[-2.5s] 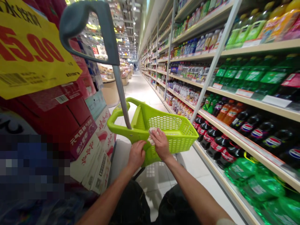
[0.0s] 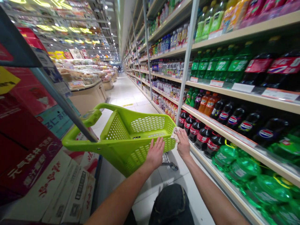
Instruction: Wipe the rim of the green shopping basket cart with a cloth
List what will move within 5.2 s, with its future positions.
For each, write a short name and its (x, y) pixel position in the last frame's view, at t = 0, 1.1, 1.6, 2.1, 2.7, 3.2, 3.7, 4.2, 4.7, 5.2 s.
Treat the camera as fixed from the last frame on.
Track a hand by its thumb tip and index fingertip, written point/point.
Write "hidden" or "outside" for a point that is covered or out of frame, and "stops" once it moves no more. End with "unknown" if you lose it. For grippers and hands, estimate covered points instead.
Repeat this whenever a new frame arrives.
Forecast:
green shopping basket cart: (129, 137) (130, 138) (130, 138) (129, 137) (127, 137) (126, 140) (125, 141) (122, 145) (122, 142) (124, 144)
small white cloth: (176, 134) (166, 157) (157, 151) (149, 142) (137, 156) (127, 162) (107, 162) (79, 148) (30, 83) (56, 112)
left hand: (161, 154)/(165, 142) (154, 157)/(157, 146) (145, 158)/(149, 146) (136, 160)/(140, 147) (127, 163)/(131, 149) (113, 171)/(118, 156) (94, 174)/(94, 158) (76, 161)/(68, 146) (73, 154)/(77, 138) (79, 155)/(82, 139)
right hand: (178, 142)/(175, 135) (173, 155)/(166, 147) (163, 154)/(156, 147) (155, 151)/(149, 144) (143, 157)/(136, 151) (132, 160)/(123, 156) (113, 163)/(104, 158) (91, 157)/(78, 154) (52, 103)/(31, 96) (65, 121)/(55, 114)

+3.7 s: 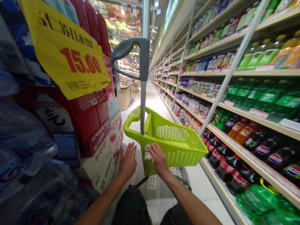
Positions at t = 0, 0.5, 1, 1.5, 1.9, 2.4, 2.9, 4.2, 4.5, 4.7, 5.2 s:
small white cloth: (148, 153) (137, 135) (137, 87) (137, 106) (148, 137) (159, 139) (175, 145) (204, 150) (199, 145) (195, 142) (177, 138)
left hand: (134, 159)/(137, 146) (129, 144)/(128, 130) (128, 137)/(132, 127) (131, 140)/(135, 129) (143, 142)/(145, 130) (154, 147)/(157, 137) (156, 147)/(159, 137) (160, 149)/(162, 138) (161, 149)/(162, 138) (161, 149)/(161, 138) (165, 151)/(165, 138)
right hand: (151, 155)/(147, 148) (143, 144)/(137, 138) (142, 101)/(134, 94) (140, 113)/(135, 107) (152, 138)/(149, 132) (164, 144)/(160, 137) (182, 149)/(178, 143) (205, 147)/(207, 143) unknown

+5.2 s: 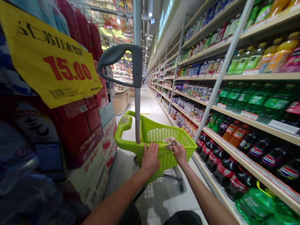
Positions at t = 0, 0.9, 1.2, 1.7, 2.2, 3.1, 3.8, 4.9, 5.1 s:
green shopping basket cart: (156, 142) (157, 146) (158, 148) (158, 147) (158, 153) (157, 161) (161, 159) (162, 160) (159, 160)
small white cloth: (171, 143) (146, 138) (161, 145) (161, 160) (164, 153) (185, 154) (166, 153) (153, 141) (183, 155)
left hand: (159, 158)/(158, 143) (130, 142)/(131, 135) (132, 145)/(131, 142) (141, 151)/(142, 138) (152, 160)/(151, 141) (153, 162)/(157, 146) (158, 154)/(161, 145) (154, 142)/(157, 139) (176, 153)/(178, 150)
right hand: (173, 145)/(171, 143) (151, 147)/(145, 137) (162, 151)/(158, 141) (165, 170)/(162, 159) (167, 162)/(161, 151) (185, 164)/(177, 151) (178, 164)/(178, 148) (194, 157)/(192, 144) (191, 160)/(193, 146)

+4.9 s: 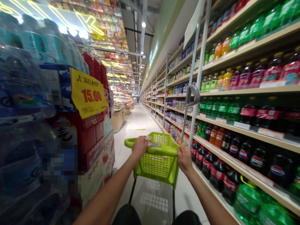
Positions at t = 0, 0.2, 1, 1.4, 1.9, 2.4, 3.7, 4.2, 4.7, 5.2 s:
small white cloth: (149, 141) (170, 148) (154, 145) (145, 142) (141, 142) (150, 142) (152, 142) (156, 146) (162, 149) (183, 146)
left hand: (150, 142)/(152, 140) (166, 147)/(167, 146) (154, 146)/(157, 142) (146, 147)/(148, 141) (140, 146)/(143, 140) (144, 146)/(148, 140) (151, 146)/(153, 140) (153, 157)/(151, 143) (153, 151)/(153, 143) (154, 153)/(154, 144)
right hand: (179, 149)/(177, 141) (176, 151)/(176, 141) (179, 147)/(181, 137) (176, 149)/(177, 139) (173, 152)/(172, 142) (172, 155)/(170, 146) (176, 155)/(176, 145) (160, 151)/(156, 144) (167, 156)/(163, 150) (190, 146)/(187, 140)

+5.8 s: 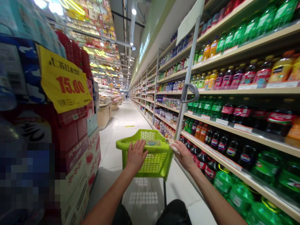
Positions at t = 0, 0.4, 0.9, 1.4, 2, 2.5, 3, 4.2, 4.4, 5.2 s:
small white cloth: (172, 146) (158, 147) (170, 144) (176, 141) (176, 139) (169, 139) (164, 139) (161, 151) (189, 139) (181, 158)
left hand: (146, 150)/(146, 141) (146, 150)/(146, 141) (147, 150)/(147, 141) (140, 148)/(138, 140) (141, 150)/(136, 145) (142, 151)/(138, 147) (146, 155)/(146, 145) (153, 164)/(154, 151) (151, 166)/(153, 151) (146, 166)/(148, 153)
right hand: (174, 150)/(171, 144) (162, 151)/(158, 148) (173, 148)/(168, 143) (175, 148)/(170, 142) (175, 145)/(171, 139) (168, 146)/(163, 140) (165, 148)/(161, 141) (168, 156)/(162, 153) (186, 150)/(181, 144) (185, 167)/(180, 160)

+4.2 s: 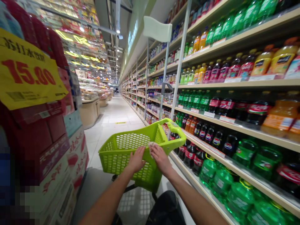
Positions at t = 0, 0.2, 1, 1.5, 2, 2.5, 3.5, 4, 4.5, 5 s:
small white cloth: (152, 147) (179, 134) (172, 152) (166, 155) (161, 138) (127, 146) (123, 155) (134, 166) (145, 168) (154, 161)
left hand: (143, 161)/(145, 147) (142, 163)/(144, 148) (137, 164)/(139, 150) (133, 166)/(134, 152) (126, 169)/(127, 155) (97, 176)/(103, 161) (108, 173)/(115, 159) (118, 172)/(125, 157) (128, 168)/(135, 154) (138, 165)/(144, 152)
right hand: (159, 152)/(153, 149) (177, 144)/(172, 139) (176, 161)/(171, 155) (171, 163)/(166, 157) (163, 149)/(158, 144) (127, 158)/(121, 154) (127, 169)/(121, 166) (138, 173)/(133, 171) (149, 172)/(143, 169) (159, 167)/(153, 163)

